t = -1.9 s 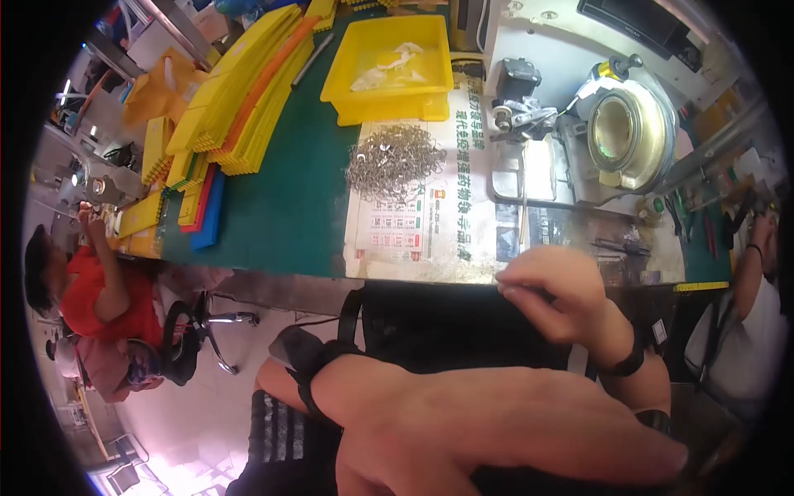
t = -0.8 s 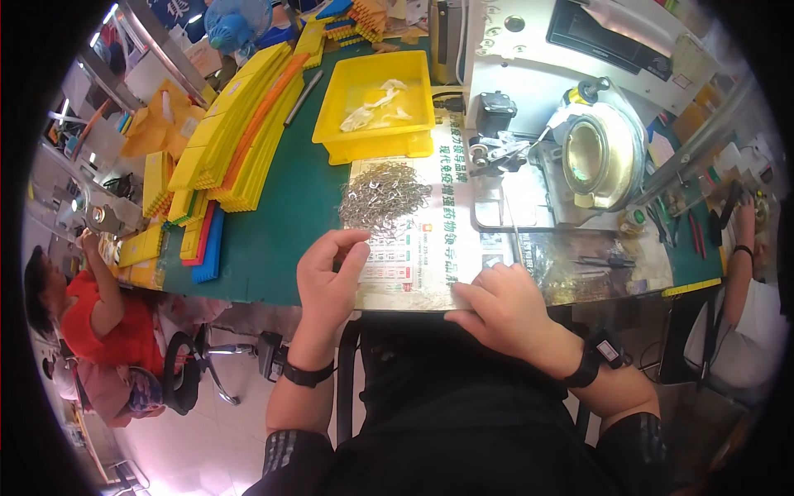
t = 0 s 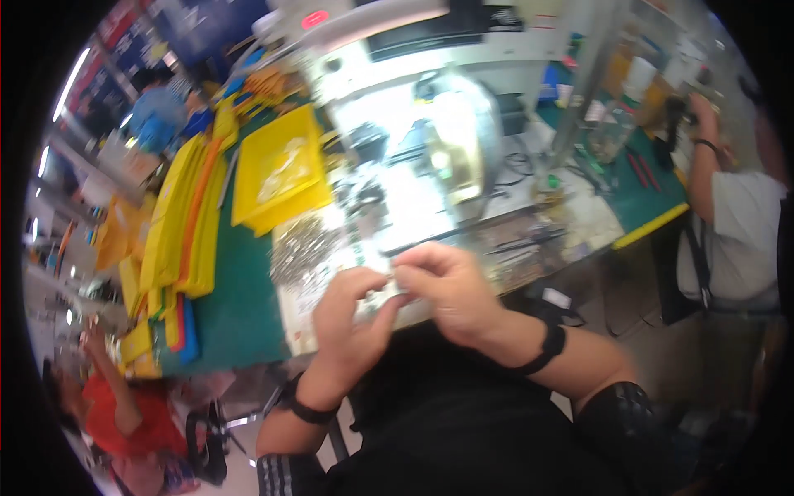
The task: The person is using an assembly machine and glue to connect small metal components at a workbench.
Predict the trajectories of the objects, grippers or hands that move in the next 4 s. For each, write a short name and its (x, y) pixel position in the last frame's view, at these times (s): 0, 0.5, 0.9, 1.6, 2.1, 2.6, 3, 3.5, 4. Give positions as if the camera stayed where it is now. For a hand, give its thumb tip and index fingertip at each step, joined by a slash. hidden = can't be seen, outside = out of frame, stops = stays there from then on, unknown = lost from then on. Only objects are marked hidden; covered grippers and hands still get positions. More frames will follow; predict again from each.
small metal component: (395, 275) (381, 256) (379, 266) (386, 173) (381, 171) (380, 173) (382, 172) hidden hidden
left hand: (396, 298)/(389, 282) (379, 267)/(381, 263) (371, 269)/(367, 266) (343, 220)/(337, 210) (360, 219)/(347, 228) (361, 218)/(353, 222) (361, 218)/(351, 221) (349, 231)/(341, 240) (405, 235)/(409, 211)
right hand: (397, 273)/(390, 266) (387, 254)/(379, 263) (386, 262)/(385, 268) (391, 174)/(391, 176) (385, 180)/(385, 181) (385, 178)/(384, 179) (387, 177)/(387, 180) (406, 221)/(402, 219) (496, 242)/(484, 245)

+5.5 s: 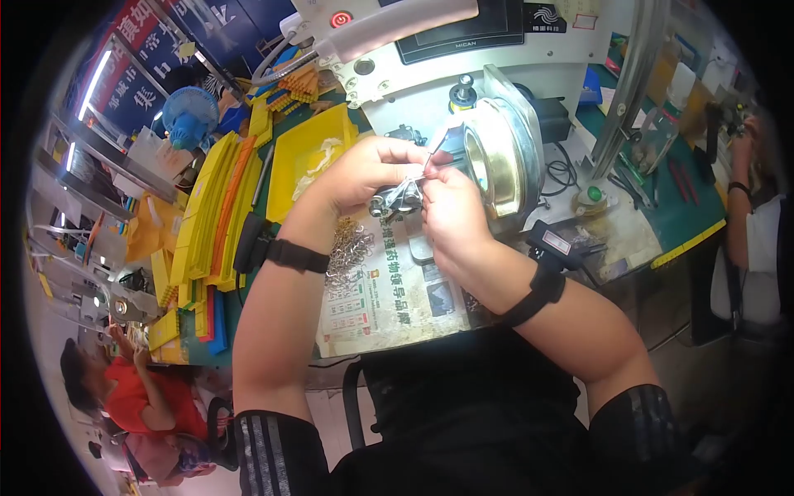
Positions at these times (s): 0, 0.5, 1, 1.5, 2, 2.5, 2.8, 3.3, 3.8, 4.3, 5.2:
thin pale stick: (460, 275) (460, 275) (460, 275) (460, 275) (460, 275) (460, 275) (460, 275) (460, 275) (461, 274) (489, 245) (485, 213)
left hand: (421, 174)/(431, 173) (419, 250)/(439, 241) (413, 290)/(416, 272) (402, 221)/(393, 222) (401, 241)/(388, 216) (423, 166)/(438, 162) (407, 185)/(405, 177) (444, 242)/(441, 240) (434, 257)/(428, 253) stops
right hand: (422, 165)/(416, 174) (437, 214)/(428, 209) (429, 200)/(425, 211) (423, 190)/(415, 185) (438, 230)/(430, 235) (423, 179)/(424, 184) (452, 227)/(444, 237) (465, 276)/(464, 273) (483, 283)/(465, 266) (497, 272)/(499, 254) (529, 243)/(517, 232)

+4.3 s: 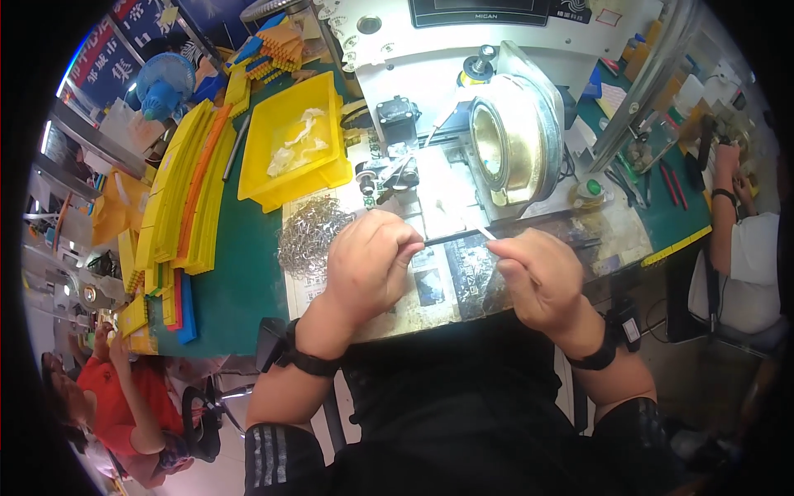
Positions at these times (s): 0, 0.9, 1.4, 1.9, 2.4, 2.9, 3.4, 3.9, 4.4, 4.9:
thin pale stick: (486, 234) (498, 201) (481, 233) (460, 260) stops
left hand: (421, 243)/(412, 239) (424, 245)/(415, 244) (425, 245)/(416, 242) (423, 246)/(414, 246) (404, 249)/(400, 249) (325, 192)/(319, 193) (352, 209)/(355, 210) (339, 218)/(334, 207) (340, 217)/(335, 207) (346, 219)/(341, 210)
right hand: (493, 264)/(497, 245) (544, 238)/(533, 225) (494, 259)/(489, 245) (572, 230)/(582, 193) (568, 210)/(586, 172) (576, 209)/(588, 176) (577, 206)/(590, 179) (573, 196)/(591, 155) (616, 159)/(640, 117) (561, 209)/(563, 198)

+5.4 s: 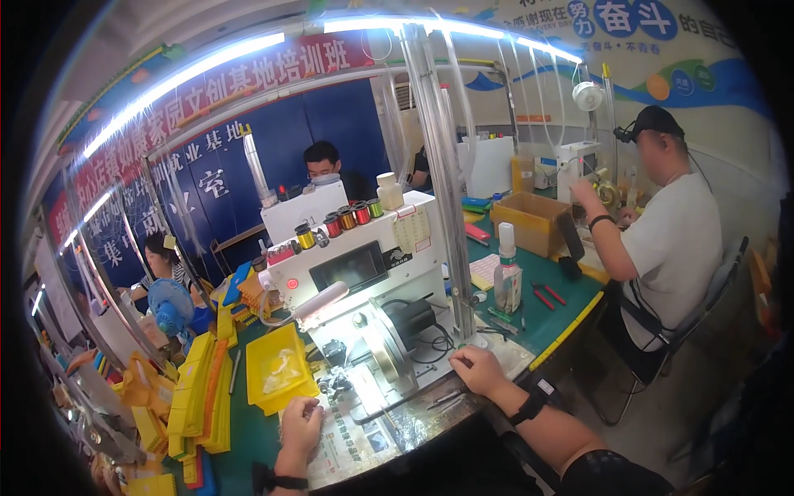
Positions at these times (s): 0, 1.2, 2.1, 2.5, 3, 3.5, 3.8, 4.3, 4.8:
black tweezers: (447, 399) (447, 399) (447, 399) (450, 394) (366, 398) (352, 377) (349, 374) (414, 407) (427, 387)
left hand: (320, 411)/(316, 406) (325, 401)/(319, 395) (312, 395)/(312, 380) (314, 392)/(321, 392) (324, 389)/(329, 389) (331, 395)/(334, 396) (322, 404)/(321, 407) (270, 351)/(265, 352) (322, 396)/(314, 388)
right hand: (453, 361)/(454, 360) (475, 340)/(474, 343) (464, 360)/(462, 360) (458, 397)/(460, 389) (366, 393)/(360, 410) (358, 380)/(357, 399) (358, 385)/(359, 402) (428, 414)/(422, 399) (357, 410)/(357, 398)

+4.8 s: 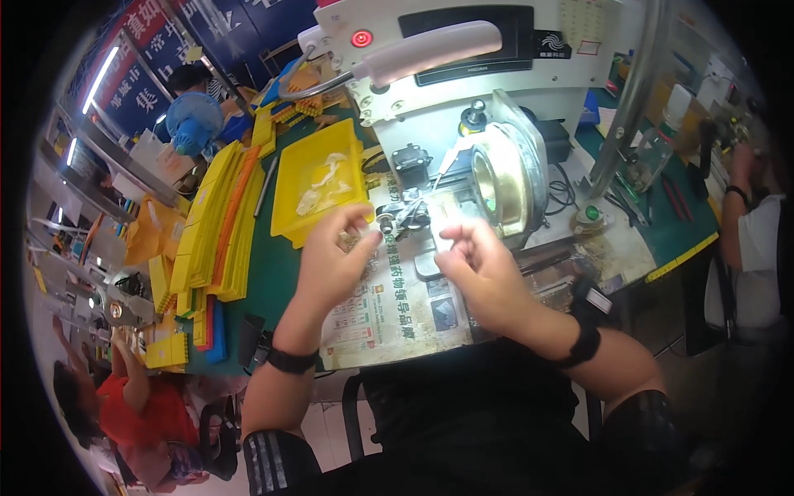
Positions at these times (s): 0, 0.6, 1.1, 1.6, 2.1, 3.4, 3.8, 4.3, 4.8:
white glue bottle with green tip: (676, 103) (676, 103) (676, 103) (676, 103) (676, 103) (542, 222) (538, 219) (619, 215) (720, 104)
small metal component: hidden (426, 199) (450, 256) (450, 250) (452, 261) (462, 255) (464, 254) (461, 255) (443, 261)
left hand: (377, 234)/(366, 218) (407, 241)/(389, 245) (443, 263)/(441, 256) (442, 260)/(437, 255) (443, 260)/(445, 250) (455, 257)/(447, 251) (458, 257)/(451, 250) (456, 258)/(448, 251) (438, 259)/(432, 258)
right hand: (429, 269)/(431, 247) (431, 196)/(427, 200) (457, 251)/(452, 256) (473, 259)/(468, 242) (484, 278)/(479, 252) (526, 251)/(542, 201) (520, 247)/(537, 200) (638, 227)/(624, 195) (716, 103)/(713, 101)

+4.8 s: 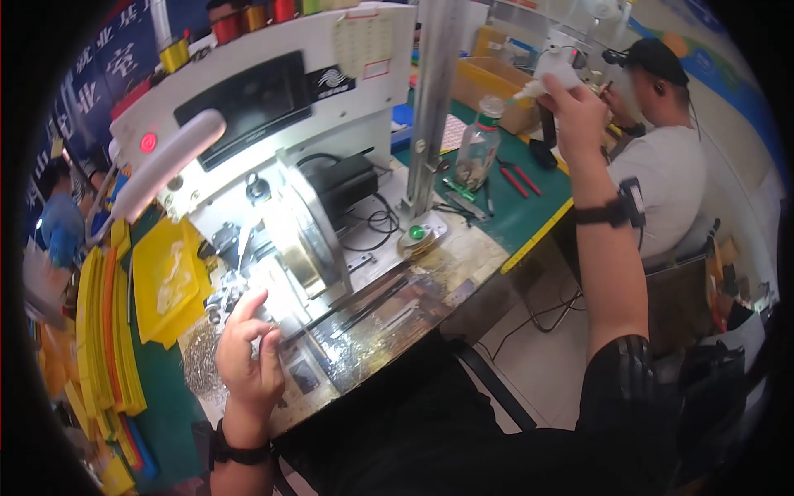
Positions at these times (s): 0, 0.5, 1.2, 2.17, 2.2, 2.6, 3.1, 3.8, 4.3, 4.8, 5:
white glue bottle with green tip: (553, 74) (498, 94) stops
metal utility knife: hidden hidden hidden (328, 280) (328, 280) (327, 281) (417, 282) hidden hidden hidden hidden
small metal component: (280, 330) (290, 323) (292, 320) (296, 318) (296, 319) (297, 320) (303, 326) (282, 321) (390, 299) hidden hidden
left hand: (275, 330)/(270, 330) (285, 323)/(277, 319) (288, 321)/(279, 318) (296, 324)/(281, 321) (296, 324)/(281, 321) (297, 325)/(282, 322) (301, 330)/(285, 324) (279, 325)/(275, 329) (384, 307)/(382, 301) (245, 322)/(277, 327) (233, 331)/(262, 326)
right hand: (549, 75)/(546, 74) (463, 190)/(463, 189) (434, 254)/(435, 249) (335, 285)/(318, 267) (334, 285)/(317, 268) (332, 285)/(314, 272) (432, 260)/(413, 254) (382, 221)/(390, 213) (410, 294)/(410, 283) (400, 284)/(375, 272) (330, 362)/(309, 365)

